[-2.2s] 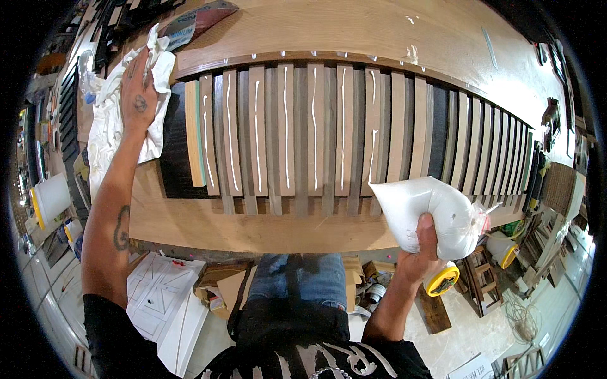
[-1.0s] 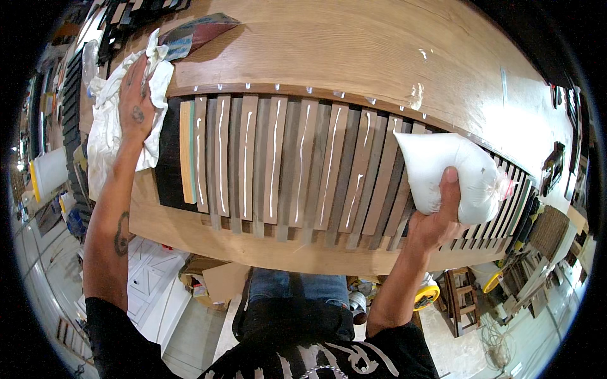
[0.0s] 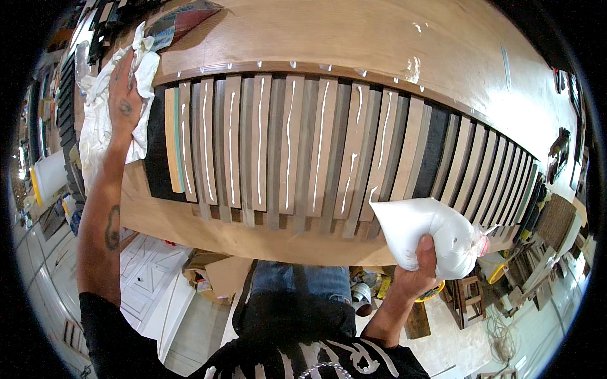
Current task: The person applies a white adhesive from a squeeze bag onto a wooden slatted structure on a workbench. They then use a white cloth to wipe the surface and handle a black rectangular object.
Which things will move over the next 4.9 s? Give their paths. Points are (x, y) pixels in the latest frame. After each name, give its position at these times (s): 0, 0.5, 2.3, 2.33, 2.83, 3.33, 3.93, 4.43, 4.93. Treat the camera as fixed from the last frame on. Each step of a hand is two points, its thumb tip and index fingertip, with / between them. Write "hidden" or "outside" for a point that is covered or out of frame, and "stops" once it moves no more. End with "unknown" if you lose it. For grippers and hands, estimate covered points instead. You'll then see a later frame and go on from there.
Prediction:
white glue squeeze bag: (429, 233) (437, 244) (467, 177) (466, 181) (451, 221) (441, 234) (502, 167) (503, 164) (498, 182)
left hand: (135, 74)/(132, 52) (137, 80)/(142, 46) (138, 80)/(131, 56) (138, 80)/(132, 56) (139, 77)/(132, 55) (135, 78)/(130, 55) (132, 83)/(128, 60) stops
right hand: (426, 239)/(451, 220) (439, 251)/(457, 230) (463, 177)/(487, 165) (463, 180)/(486, 168) (447, 225)/(474, 208) (435, 240)/(465, 220) (509, 166)/(518, 161) (506, 160)/(519, 156) (503, 180)/(516, 175)

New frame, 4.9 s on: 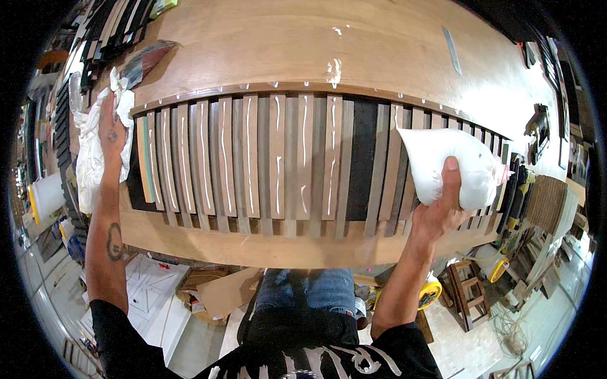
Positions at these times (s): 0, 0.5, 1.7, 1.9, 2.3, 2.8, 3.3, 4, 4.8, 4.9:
white glue squeeze bag: (450, 166) (446, 199) (471, 202) (471, 157) (468, 145) (466, 149) (461, 175) (449, 218) (475, 206) (479, 179)
right hand: (451, 161)/(474, 156) (443, 197)/(467, 188) (478, 204)/(489, 191) (475, 157)/(490, 152) (468, 141)/(483, 136) (467, 146)/(483, 140) (461, 173)/(483, 167) (449, 221)/(470, 210) (480, 209)/(490, 198) (485, 183)/(496, 176)

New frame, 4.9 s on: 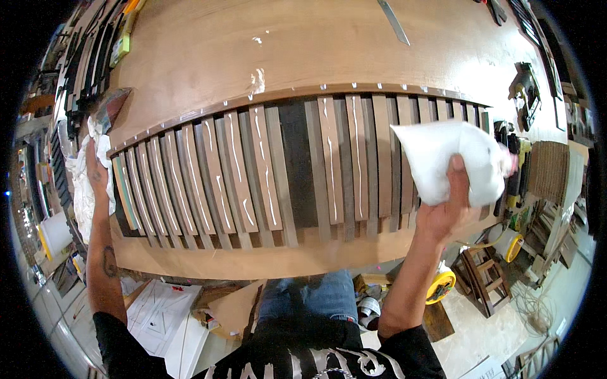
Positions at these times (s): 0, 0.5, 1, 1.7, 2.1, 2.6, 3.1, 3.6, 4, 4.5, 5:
white glue squeeze bag: (451, 160) (441, 128) (443, 146) (442, 197) (437, 224) (456, 212) (459, 131) (460, 142) (458, 163) (455, 194) (452, 223)
right hand: (456, 163)/(475, 152) (439, 123)/(463, 117) (444, 143)/(467, 138) (438, 199)/(463, 184) (434, 228)/(461, 212) (456, 214)/(481, 199) (457, 125)/(476, 120) (460, 136)/(479, 130) (459, 161)/(482, 153) (456, 194)/(479, 182) (451, 225)/(473, 212)

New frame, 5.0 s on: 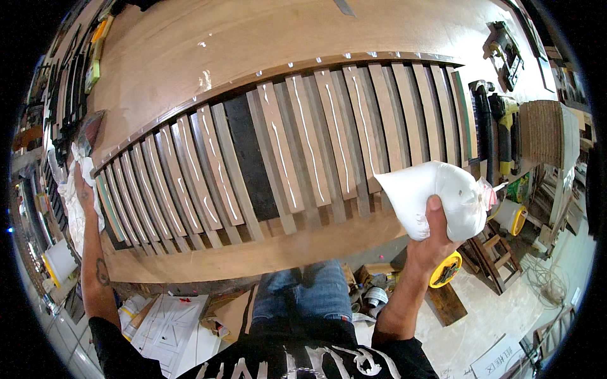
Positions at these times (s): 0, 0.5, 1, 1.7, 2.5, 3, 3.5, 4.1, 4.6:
white glue squeeze bag: (433, 198) (453, 197) (440, 94) (446, 116) (448, 179) (449, 203) (466, 126) (455, 95) (460, 122)
right hand: (431, 200)/(458, 183) (457, 196)/(477, 180) (443, 84)/(459, 82) (447, 111)/(469, 103) (450, 180)/(472, 166) (448, 206)/(471, 191) (465, 127)/(487, 121) (458, 88)/(470, 84) (461, 116)/(482, 115)

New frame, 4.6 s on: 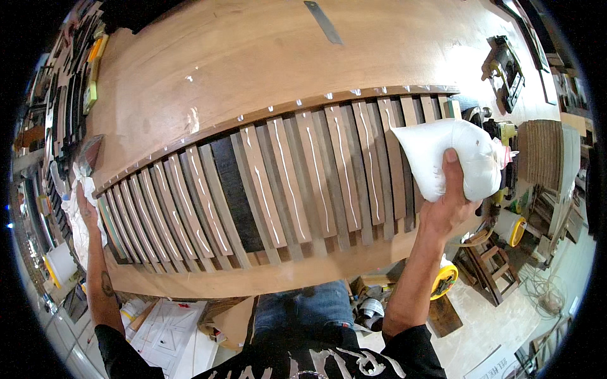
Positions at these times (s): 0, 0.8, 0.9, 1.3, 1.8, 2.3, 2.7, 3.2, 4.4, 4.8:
white glue squeeze bag: (449, 157) (446, 218) (447, 223) (446, 235) (465, 147) (460, 130) (461, 147) (464, 183) (484, 199) (477, 137)
right hand: (449, 154)/(474, 147) (448, 218)/(470, 204) (447, 225)/(470, 210) (449, 236)/(469, 223) (471, 146)/(483, 136) (459, 125)/(475, 119) (462, 143)/(479, 140) (466, 179)/(480, 172) (491, 200)/(506, 191) (483, 130)/(491, 128)

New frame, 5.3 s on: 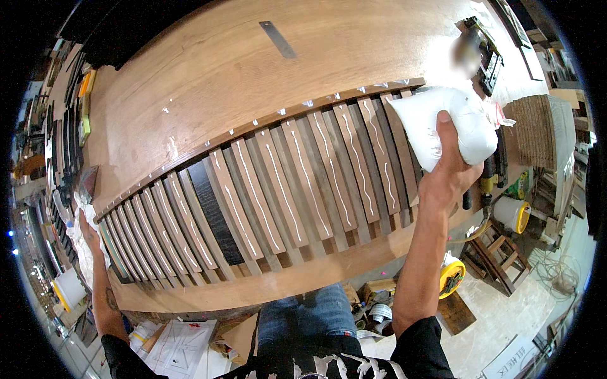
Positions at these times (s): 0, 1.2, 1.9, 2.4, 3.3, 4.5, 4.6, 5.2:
white glue squeeze bag: (444, 125) (455, 211) (475, 225) (458, 128) (461, 141) (470, 215) (470, 217) (514, 309)
left hand: (89, 223)/(81, 210) (87, 219)/(81, 206) (86, 218)/(80, 206) (90, 222)/(82, 208) (89, 223)/(81, 209) (88, 219)/(81, 204) (89, 217)/(82, 203) (98, 255)/(89, 250)
right hand: (445, 116)/(460, 113) (460, 206)/(472, 199) (477, 220)/(491, 213) (464, 124)/(477, 128) (461, 135)/(476, 133) (470, 210)/(484, 206) (469, 213)/(482, 208) (532, 308)/(530, 277)

